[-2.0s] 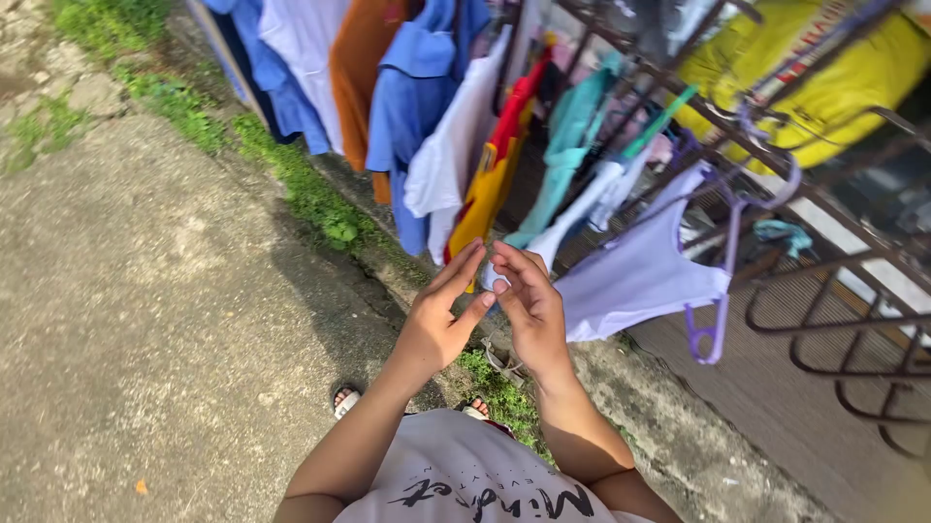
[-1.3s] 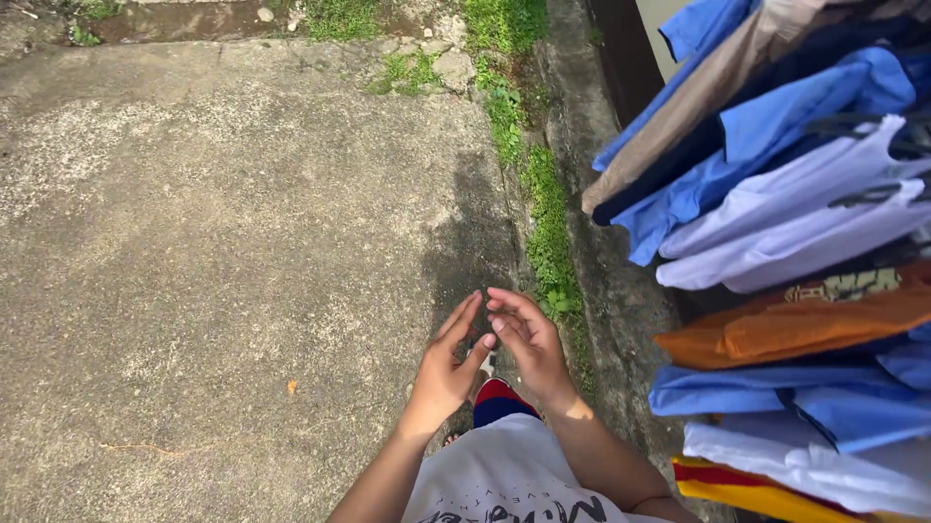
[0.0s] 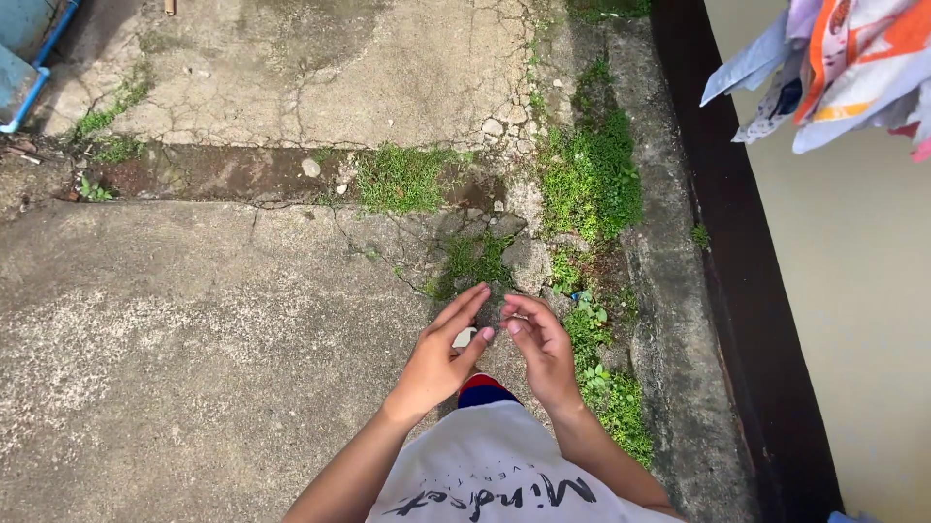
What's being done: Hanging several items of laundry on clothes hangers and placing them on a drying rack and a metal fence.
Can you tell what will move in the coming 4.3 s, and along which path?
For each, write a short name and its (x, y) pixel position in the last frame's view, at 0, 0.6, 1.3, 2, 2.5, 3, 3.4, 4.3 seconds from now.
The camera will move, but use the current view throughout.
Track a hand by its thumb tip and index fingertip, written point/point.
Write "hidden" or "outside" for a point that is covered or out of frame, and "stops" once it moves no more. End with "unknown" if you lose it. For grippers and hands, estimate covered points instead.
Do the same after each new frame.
left hand: (490, 333)/(488, 289) outside outside outside outside outside outside outside
right hand: (512, 325)/(507, 299) outside outside outside outside outside outside outside

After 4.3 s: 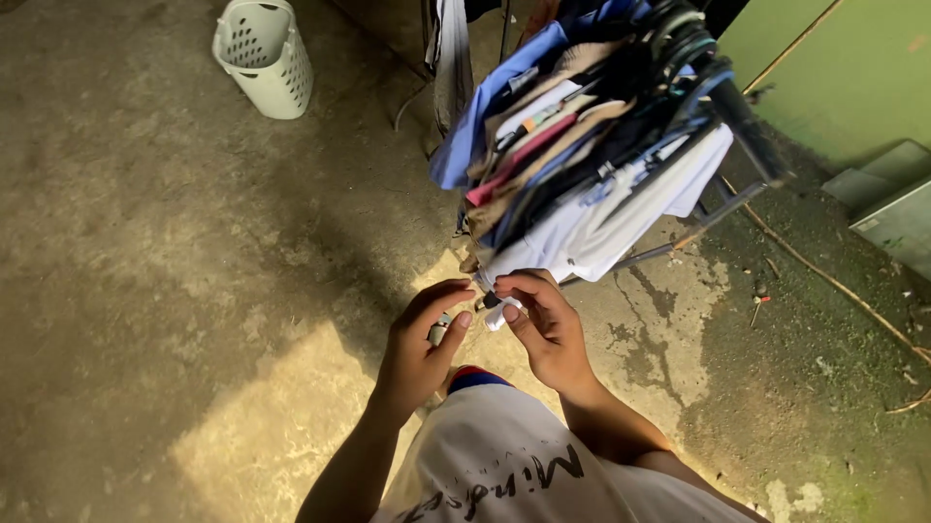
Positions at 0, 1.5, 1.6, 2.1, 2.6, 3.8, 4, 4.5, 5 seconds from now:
black garment on a black hanger: hidden outside outside outside outside (351, 429) outside outside outside
left hand: (467, 316)/(471, 294) outside outside outside outside (375, 453)/(380, 469) outside outside outside
right hand: (506, 310)/(500, 282) outside outside outside outside (306, 494)/(303, 504) outside outside outside

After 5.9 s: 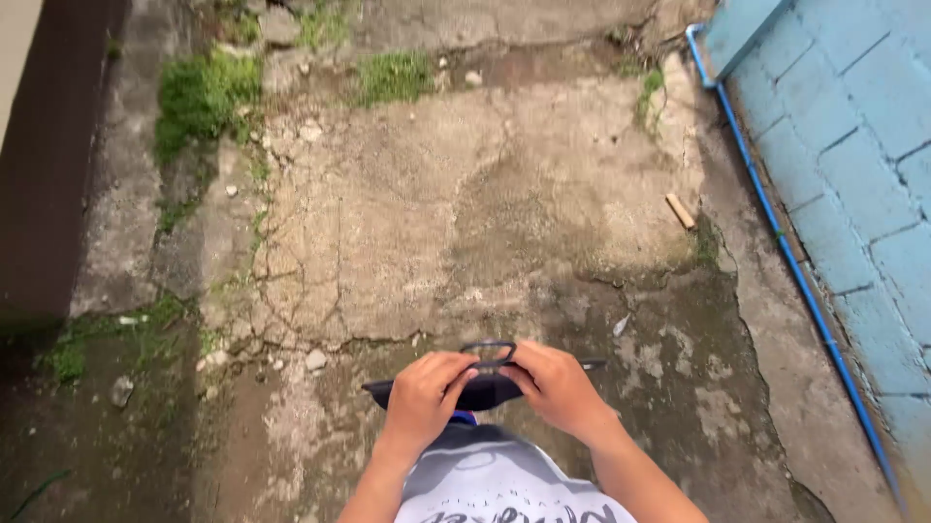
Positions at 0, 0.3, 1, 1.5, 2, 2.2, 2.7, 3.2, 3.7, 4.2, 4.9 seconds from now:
black garment on a black hanger: (486, 388) (501, 216) outside outside outside outside outside outside outside outside outside
left hand: (469, 355)/(467, 341) (494, 156)/(494, 146) outside outside outside outside outside outside outside outside outside
right hand: (506, 372)/(504, 356) (522, 171)/(519, 159) outside outside outside outside outside outside outside outside outside

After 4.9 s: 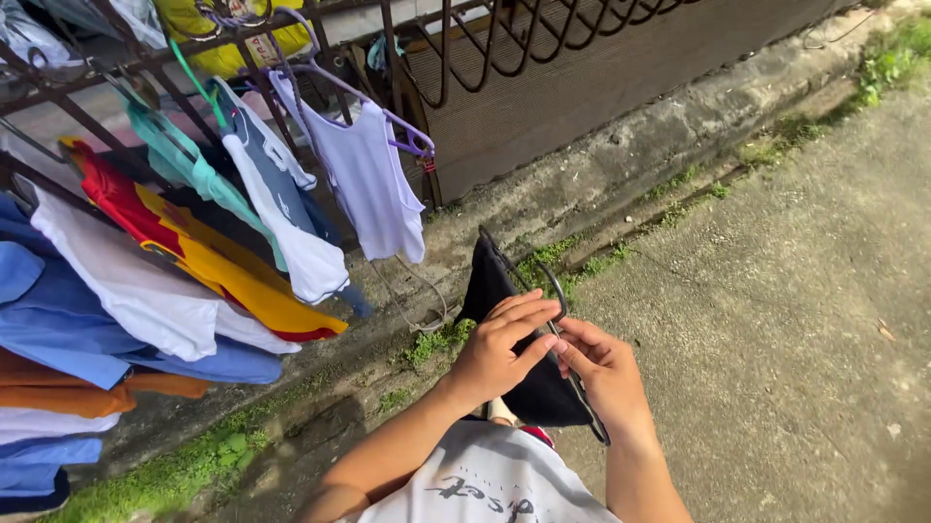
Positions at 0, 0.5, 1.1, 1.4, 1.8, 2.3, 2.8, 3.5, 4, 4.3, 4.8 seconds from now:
black garment on a black hanger: (524, 349) (485, 196) (413, 170) (409, 157) (415, 157) (415, 157) hidden hidden hidden hidden hidden
left hand: (548, 340)/(553, 315) (503, 194)/(478, 154) (409, 85)/(370, 58) (391, 74)/(350, 55) (424, 121)/(390, 98) (360, 339)/(314, 343) outside outside unknown
right hand: (556, 344)/(551, 323) (495, 183)/(484, 167) (400, 105)/(383, 85) (384, 101)/(366, 78) (421, 128)/(402, 105) (354, 336)/(327, 336) outside outside unknown

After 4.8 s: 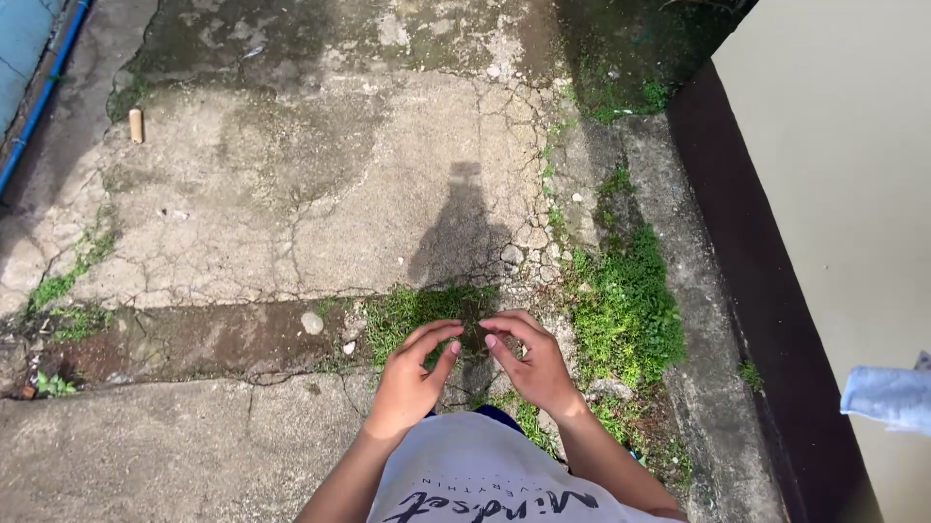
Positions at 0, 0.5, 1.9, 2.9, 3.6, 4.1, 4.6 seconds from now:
left hand: (454, 352)/(459, 333) (470, 27)/(472, 25) outside outside outside outside outside
right hand: (487, 343)/(481, 325) (493, 37)/(490, 29) outside outside outside outside outside

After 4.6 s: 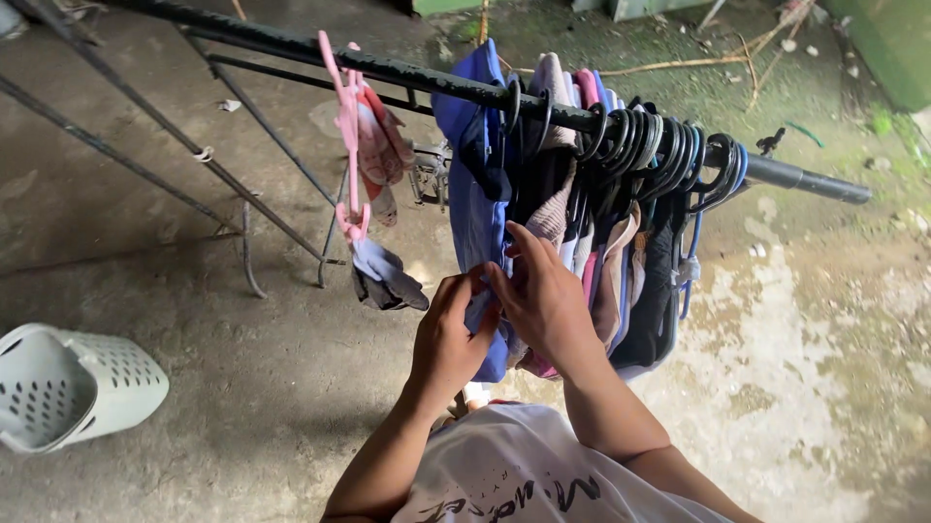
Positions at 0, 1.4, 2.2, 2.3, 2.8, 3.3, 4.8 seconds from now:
blue dark-collared shirt on a hanger: (477, 211) (555, 484) outside outside outside outside outside
left hand: (494, 304)/(478, 264) (641, 506)/(649, 495) outside outside outside outside outside
right hand: (490, 269)/(509, 223) outside outside outside outside outside outside

